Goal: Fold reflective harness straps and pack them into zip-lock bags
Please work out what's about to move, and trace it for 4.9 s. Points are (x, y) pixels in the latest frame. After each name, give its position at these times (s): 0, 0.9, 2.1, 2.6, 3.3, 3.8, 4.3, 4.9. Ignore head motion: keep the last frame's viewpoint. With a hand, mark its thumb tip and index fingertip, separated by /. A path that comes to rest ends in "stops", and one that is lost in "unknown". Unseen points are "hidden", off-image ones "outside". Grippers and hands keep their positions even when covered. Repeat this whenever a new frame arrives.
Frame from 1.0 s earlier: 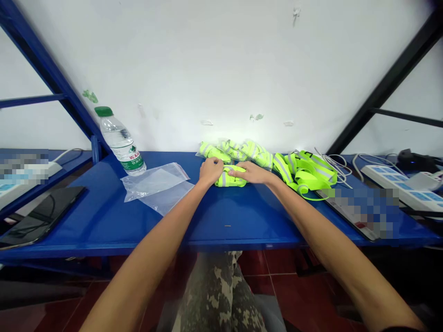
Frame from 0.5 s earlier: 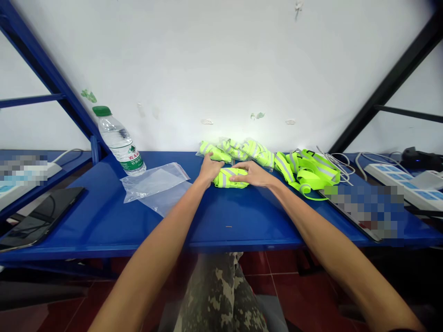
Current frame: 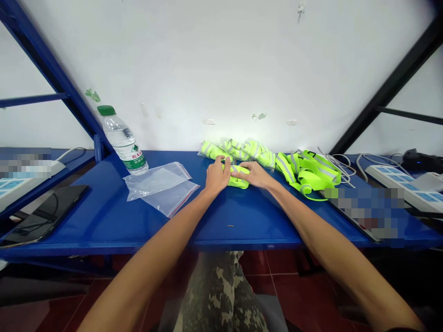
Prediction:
folded neon reflective harness: (234, 176) (230, 179) (245, 170) (244, 176) stops
clear zip-lock bag: (158, 180) (158, 180) (198, 169) (199, 171) (202, 165) (209, 164) (216, 166) (221, 172)
left hand: (230, 159)/(228, 158) (215, 163)/(217, 160) (227, 171)/(220, 165) (222, 166)/(216, 160) (231, 166)/(234, 159) (234, 166)/(237, 163) (235, 169)/(237, 160) (243, 176)/(251, 160)
right hand: (232, 176)/(236, 175) (224, 185)/(223, 176) (244, 165)/(239, 165) (242, 172)/(240, 170) (237, 177)/(235, 171) (236, 173)/(238, 166) (238, 171)/(241, 164) (238, 172)/(243, 170)

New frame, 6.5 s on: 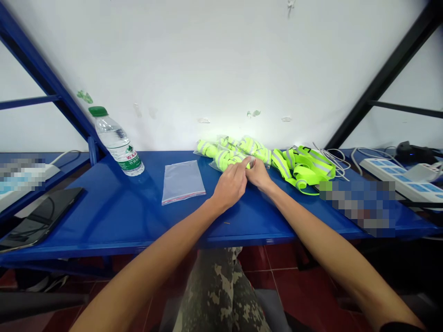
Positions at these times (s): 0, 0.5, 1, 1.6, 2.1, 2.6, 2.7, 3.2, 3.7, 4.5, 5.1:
folded neon reflective harness: (231, 163) (230, 163) (227, 163) (223, 161) (221, 161) (219, 162) (220, 162) (222, 165) (226, 168) (220, 165) (218, 169)
clear zip-lock bag: (229, 163) (228, 164) (227, 164) (225, 164) (223, 164) (221, 164) (222, 164) (224, 166) (226, 169) (222, 165) (219, 168)
left hand: (244, 173)/(251, 157) (239, 171)/(236, 154) (234, 168)/(229, 153) (227, 168)/(227, 156) (233, 163)/(227, 152) (225, 166)/(227, 148) (229, 168)/(229, 149) (243, 175)/(234, 152) (243, 161)/(241, 153) (235, 148)/(234, 147) (239, 151)/(235, 150)
right hand: (238, 169)/(244, 167) (235, 167)/(247, 167) (235, 167)/(242, 165) (234, 165)/(240, 166) (234, 167)/(238, 168) (233, 167)/(238, 168) (235, 165)/(238, 168) (239, 161)/(241, 166) (243, 158)/(244, 161) (235, 166)/(234, 168) (237, 166)/(236, 172)

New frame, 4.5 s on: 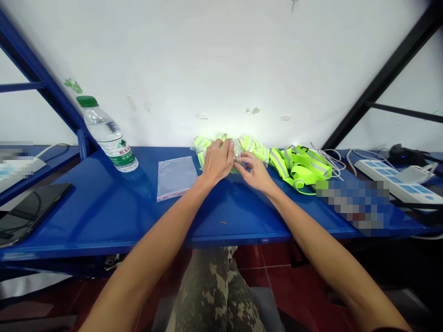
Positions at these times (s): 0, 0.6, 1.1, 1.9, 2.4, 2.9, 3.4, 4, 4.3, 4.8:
left hand: (234, 145)/(233, 144) (237, 149)/(234, 148) (237, 147)/(233, 148) (238, 150)/(234, 150) (237, 148)/(234, 147) (235, 146)/(232, 145) (234, 146)/(231, 145) (231, 146)/(231, 149) (234, 147)/(232, 149) (237, 160)/(233, 155)
right hand: (233, 165)/(232, 166) (235, 164)/(234, 171) (235, 166)/(235, 171) (239, 172)/(247, 163) (238, 172)/(246, 164) (238, 172)/(245, 166) (240, 174)/(245, 166) (238, 170)/(240, 170) (238, 170)/(240, 172) (239, 171)/(241, 167)

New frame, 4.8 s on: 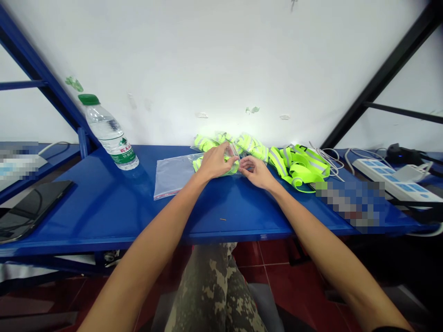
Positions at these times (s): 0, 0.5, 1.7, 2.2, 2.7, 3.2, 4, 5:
right hand: (238, 169)/(240, 165) (238, 171)/(240, 165) (236, 166)/(237, 164) (235, 169)/(232, 172) (237, 166)/(235, 168) (235, 166)/(243, 163) (235, 167)/(242, 163) (241, 172)/(237, 164)

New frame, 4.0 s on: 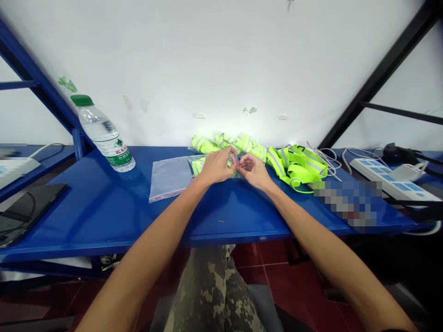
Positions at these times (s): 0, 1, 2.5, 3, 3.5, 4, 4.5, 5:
folded neon reflective harness: (213, 167) (213, 167) (213, 168) (214, 168) (217, 166) (219, 169) (227, 164) (226, 170)
clear zip-lock bag: (214, 167) (214, 167) (214, 168) (214, 167) (218, 165) (219, 168) (227, 164) (226, 170)
left hand: (233, 165)/(236, 155) (235, 167)/(237, 152) (236, 160)/(234, 151) (236, 152)/(236, 153) (229, 152)/(222, 159) (227, 150)/(223, 162) (219, 140)/(213, 148) (214, 148)/(219, 164)
right hand: (233, 169)/(240, 165) (238, 173)/(235, 165) (238, 171)/(237, 174) (235, 171)/(236, 170) (232, 164)/(232, 158) (234, 154)/(229, 161) (244, 146)/(234, 155) (230, 155)/(232, 155)

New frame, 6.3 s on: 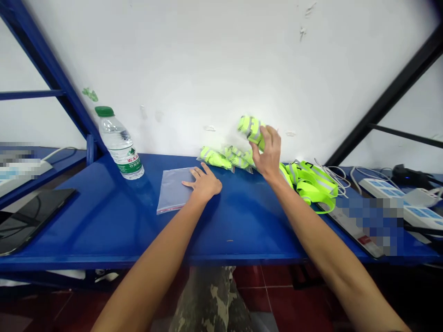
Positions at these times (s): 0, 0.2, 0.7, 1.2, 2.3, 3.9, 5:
folded neon reflective harness: (253, 131) (237, 153) (239, 175) (247, 176) hidden hidden hidden
clear zip-lock bag: (253, 131) (237, 153) (239, 175) (248, 176) hidden hidden hidden
stack of clear zip-lock bags: (178, 189) (178, 186) (189, 188) stops
loose neon reflective harness with black buckle: (311, 184) (311, 184) (311, 184) (310, 184) (245, 187) (265, 178) (251, 159)
left hand: (215, 181)/(202, 165) (218, 181)/(203, 166) (227, 175)/(222, 164) (244, 178)/(238, 164) (231, 160)/(222, 168) (245, 141)/(238, 136) unknown
right hand: (254, 143)/(260, 125) (242, 166)/(241, 150) (241, 182)/(241, 169) (281, 169)/(279, 162) (261, 165)/(260, 155) (270, 111)/(265, 126) (315, 151)/(311, 136)

